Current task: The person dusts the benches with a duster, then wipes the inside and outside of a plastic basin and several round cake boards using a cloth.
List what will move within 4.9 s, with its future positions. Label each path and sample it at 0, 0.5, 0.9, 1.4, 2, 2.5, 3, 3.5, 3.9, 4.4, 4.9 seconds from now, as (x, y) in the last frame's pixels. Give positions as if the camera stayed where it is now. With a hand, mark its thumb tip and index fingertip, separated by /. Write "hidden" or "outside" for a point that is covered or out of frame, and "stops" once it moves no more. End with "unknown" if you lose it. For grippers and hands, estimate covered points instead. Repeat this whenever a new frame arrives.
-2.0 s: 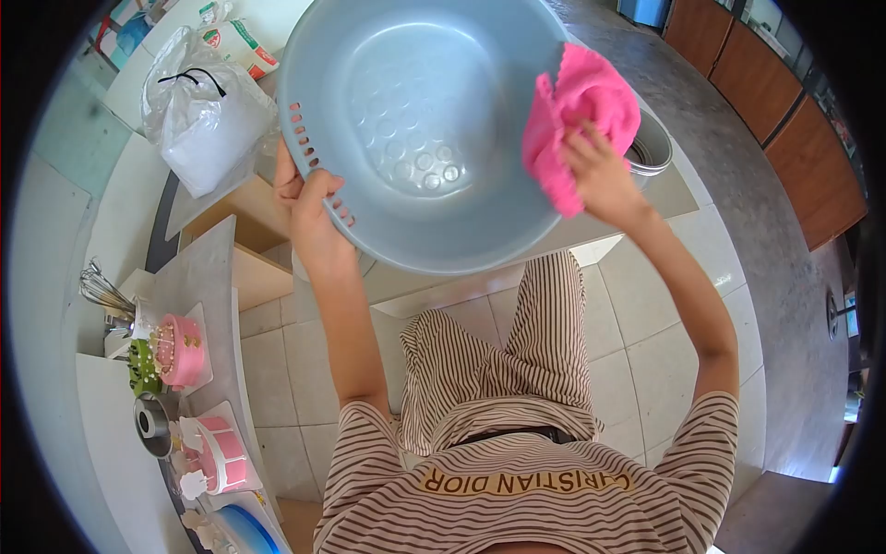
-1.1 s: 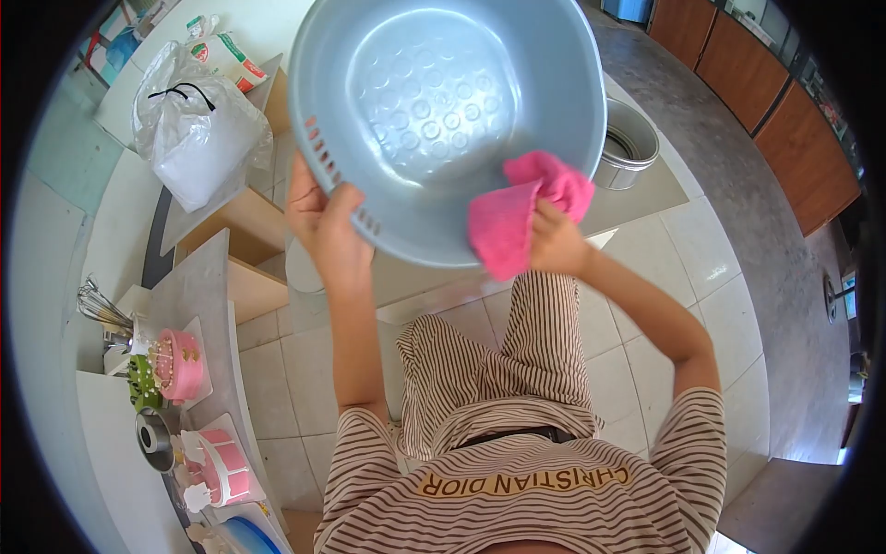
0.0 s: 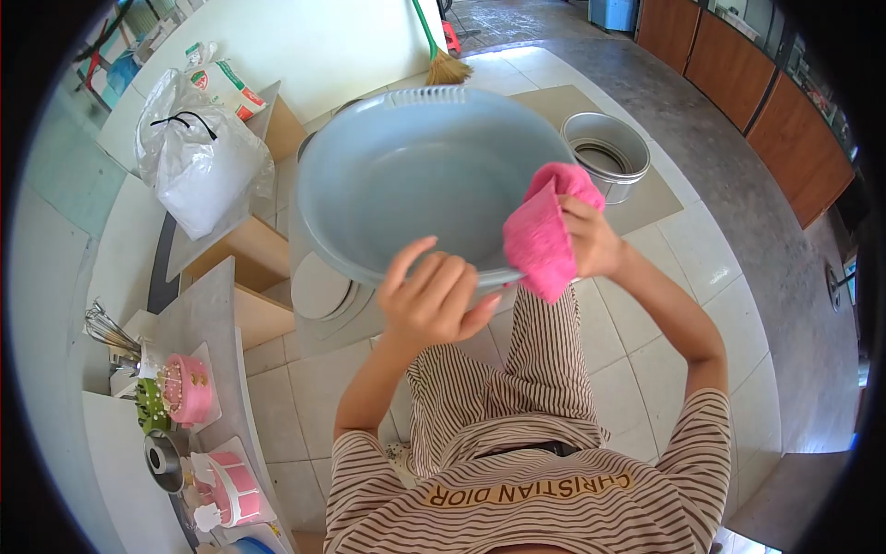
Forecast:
light blue plastic basin: (435, 187) (425, 265) (433, 236) (441, 232) (455, 180) (433, 160) (444, 138) (427, 182) (422, 195) (428, 186) (395, 166)
pink cloth: (550, 230) (559, 241) (556, 264) (520, 189) (485, 217) (592, 145) (448, 177) (508, 170) (498, 195) (497, 210) (531, 221)
left hand: (463, 280)/(451, 277) (327, 342)/(332, 323) (405, 343)/(369, 310) (394, 223)/(376, 241) (430, 237)/(388, 251) (298, 226)/(326, 203) (405, 205)/(410, 198) (349, 226)/(366, 207) (342, 239)/(359, 212) (364, 245)/(363, 222) (354, 257)/(350, 230)
right hand: (556, 255)/(536, 235) (576, 278)/(564, 253) (552, 281)/(546, 248) (507, 209)/(504, 194) (447, 216)/(469, 169) (566, 140)/(549, 111) (411, 183)/(404, 146) (494, 209)/(490, 177) (507, 231)/(492, 212) (502, 253)/(486, 232) (518, 172)/(511, 150)

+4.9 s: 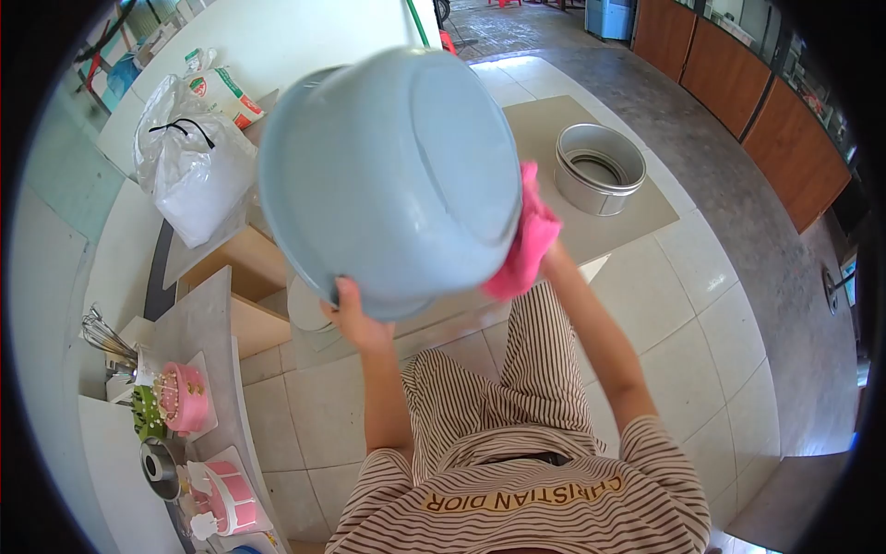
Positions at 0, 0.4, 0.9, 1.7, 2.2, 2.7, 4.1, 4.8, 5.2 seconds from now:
light blue plastic basin: (390, 183) (409, 176) (472, 224) (442, 223) (403, 168) (434, 193) (398, 189) (413, 204) (389, 225)
pink cloth: (526, 235) (486, 175) (502, 152) (574, 165) (474, 235) (484, 222) (508, 149) (453, 163) (525, 205)
left hand: (349, 274)/(345, 247) (407, 255)/(412, 255) (474, 269)/(466, 285) (328, 281)/(346, 248) (361, 250)/(419, 203) (396, 247)/(436, 247) (325, 280)/(332, 241) (341, 274)/(343, 243) (333, 334)/(331, 283)
right hand: (513, 187)/(506, 164) (447, 236)/(443, 209) (453, 212)/(471, 172) (560, 123)/(525, 124) (441, 277)/(437, 245) (446, 283)/(450, 262) (496, 191)/(491, 145) (458, 224)/(443, 185) (525, 159)/(506, 144)

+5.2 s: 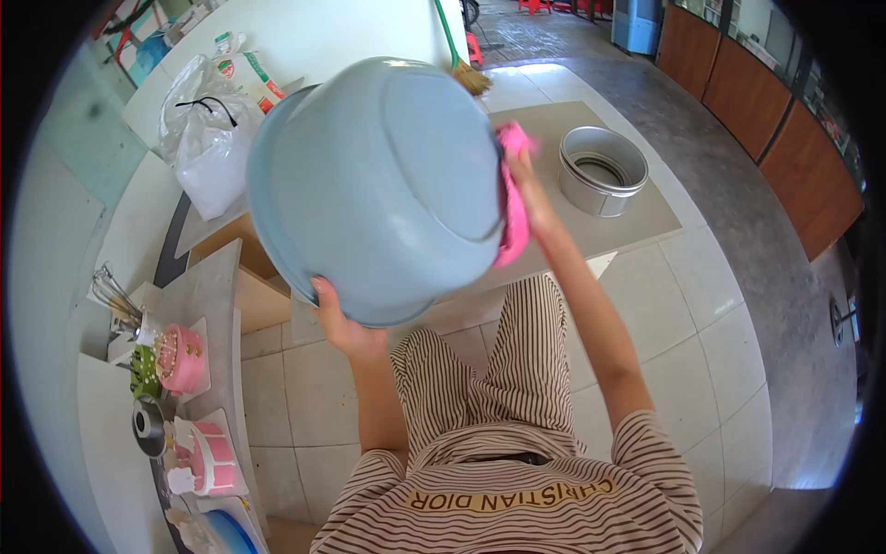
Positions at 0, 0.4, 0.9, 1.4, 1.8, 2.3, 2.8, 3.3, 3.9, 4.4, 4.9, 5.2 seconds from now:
light blue plastic basin: (377, 191) (400, 226) (304, 273) (329, 278) (324, 206) (344, 194) (311, 170) (366, 195) (338, 187) (347, 181) (344, 171) (353, 192)
pink cloth: (514, 191) (441, 204) (368, 202) (321, 201) (310, 167) (418, 83) (459, 157) (388, 93) (359, 182) (391, 168) (360, 175) (432, 132)
left hand: (314, 280)/(321, 241) (384, 294)/(381, 279) (281, 348)/(298, 340) (319, 323)/(323, 324) (334, 281)/(333, 283) (300, 287)/(304, 273) (251, 251)/(262, 226) (337, 261)/(328, 246) (292, 237)/(303, 224) (296, 245)/(300, 230) (309, 244)/(311, 236) (309, 248)/(314, 237)
right hand: (514, 146)/(500, 133) (382, 262)/(375, 217) (377, 275)/(360, 225) (280, 205)/(275, 178) (316, 201)/(296, 135) (413, 83)/(409, 85) (433, 169)/(443, 147) (343, 102)/(348, 103) (367, 193)/(348, 156) (395, 219)/(385, 162) (360, 210)/(348, 188) (413, 113)/(406, 104)

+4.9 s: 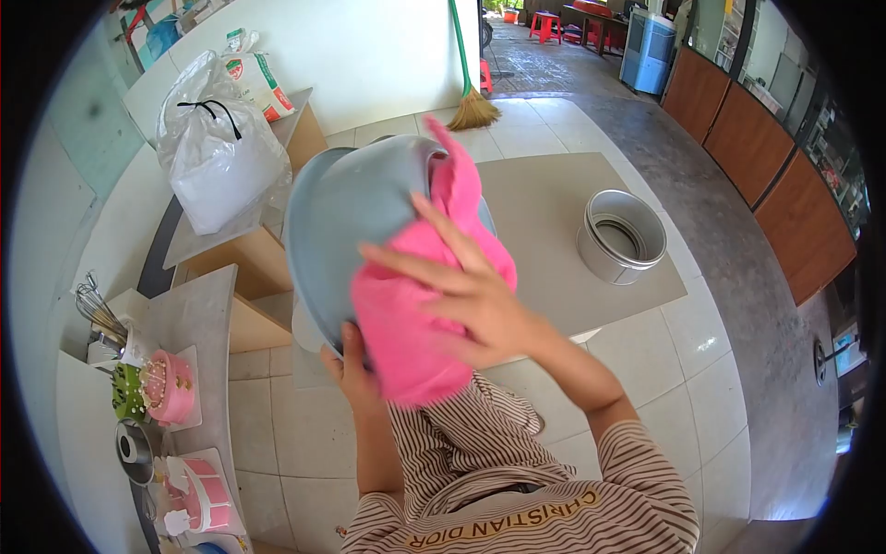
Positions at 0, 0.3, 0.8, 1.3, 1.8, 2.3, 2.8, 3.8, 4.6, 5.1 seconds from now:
light blue plastic basin: (381, 242) (399, 282) (372, 208) (428, 304) (419, 289) (408, 273) (488, 328) (463, 372) (449, 316) (472, 367)
pink cloth: (426, 284) (480, 205) (470, 335) (446, 218) (542, 226) (491, 321) (559, 264) (538, 332) (538, 306) (510, 305)
left hand: (341, 330)/(339, 313) (348, 346)/(350, 327) (367, 296)/(377, 298) (397, 348)/(389, 357) (302, 316)/(325, 292) (359, 275)/(390, 250) (449, 282)/(450, 256) (392, 333)/(385, 334) (367, 338)/(351, 325) (406, 338)/(407, 309)
right hand: (426, 329)/(410, 298) (463, 182)/(451, 164) (394, 316)/(397, 283) (404, 165)/(400, 152) (524, 223)/(506, 220) (466, 337)/(484, 304) (571, 280)/(563, 245) (527, 308)/(538, 292) (555, 261)/(550, 254) (511, 297)/(505, 275)

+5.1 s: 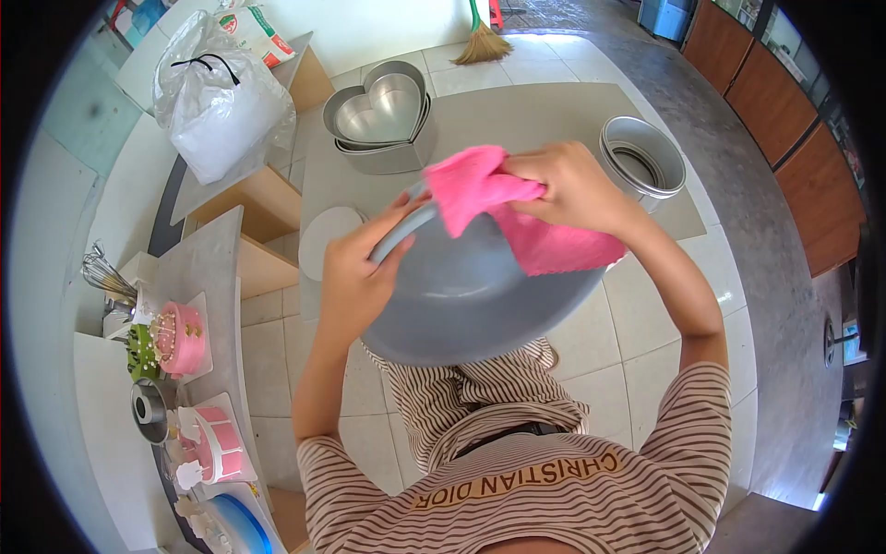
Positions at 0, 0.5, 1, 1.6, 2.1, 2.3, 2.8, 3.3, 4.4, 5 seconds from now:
light blue plastic basin: (478, 274) (438, 245) (471, 249) (484, 187) (526, 165) (519, 247) (471, 234) (498, 254) (480, 240) (500, 225)
pink cloth: (519, 208) (580, 224) (575, 204) (537, 291) (616, 221) (591, 192) (579, 251) (586, 201) (582, 268) (614, 260)
left hand: (404, 242)/(405, 212) (339, 256)/(308, 220) (382, 223)/(379, 198) (397, 232)/(386, 219) (409, 225)/(335, 204) (493, 181)/(494, 123) (369, 213)/(361, 204) (451, 197)/(452, 173) (387, 251)/(383, 227) (422, 242)/(414, 227)
right hand: (520, 199)/(512, 175) (577, 185)/(576, 190) (569, 182)/(565, 175) (566, 262)/(555, 267) (627, 195)/(623, 204) (587, 176)/(584, 162) (590, 230)/(585, 222) (587, 188)/(575, 176) (595, 245)/(590, 237) (628, 183)/(624, 178)

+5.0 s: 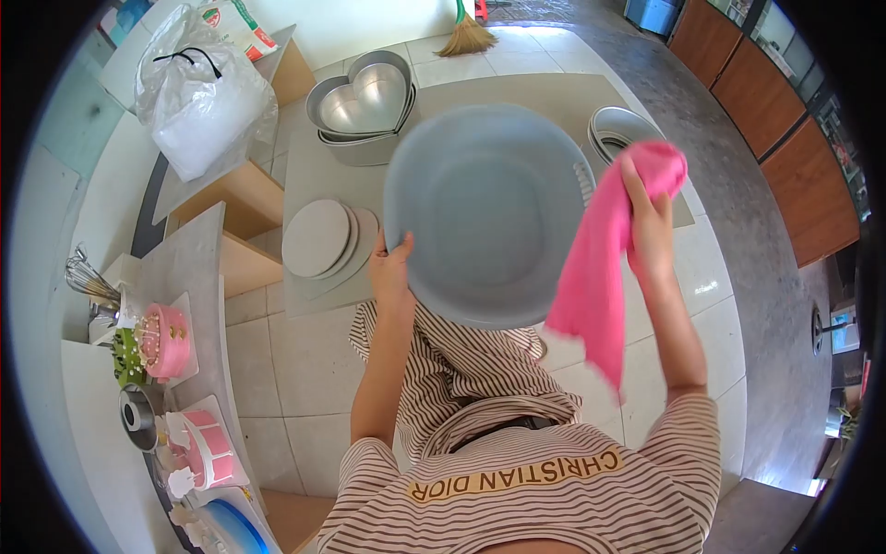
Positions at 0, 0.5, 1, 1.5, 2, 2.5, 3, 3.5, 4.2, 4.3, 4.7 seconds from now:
light blue plastic basin: (490, 215) (495, 230) (481, 244) (462, 225) (461, 237) (462, 234) (465, 222) (497, 224) (473, 157) stops
pink cloth: (609, 249) (469, 172) (505, 174) (499, 265) (501, 257) (506, 240) (513, 192) (453, 140) (533, 196) (529, 195) (528, 185)
round white cake board: (316, 238) (316, 238) (316, 238) (316, 238) (316, 238) (316, 238) (316, 238) (316, 238) (313, 239) (310, 244) (273, 256)
left hand: (410, 234)/(401, 218) (416, 228)/(414, 217) (401, 243)/(401, 214) (382, 225)/(377, 209) (381, 225)/(379, 212) (380, 222)/(378, 208) (384, 215)/(382, 202) (414, 201)/(415, 192) (307, 240)/(270, 248) (308, 251)/(280, 259) (250, 263)/(248, 254)
right hand: (623, 172)/(618, 167) (436, 184)/(453, 169) (506, 193)/(486, 184) (526, 277)/(528, 270) (507, 277)/(505, 263) (511, 253)/(510, 248) (510, 222)/(510, 218) (468, 145)/(455, 136) (540, 196)/(540, 186) (539, 191)/(538, 183) (558, 180)/(581, 154)

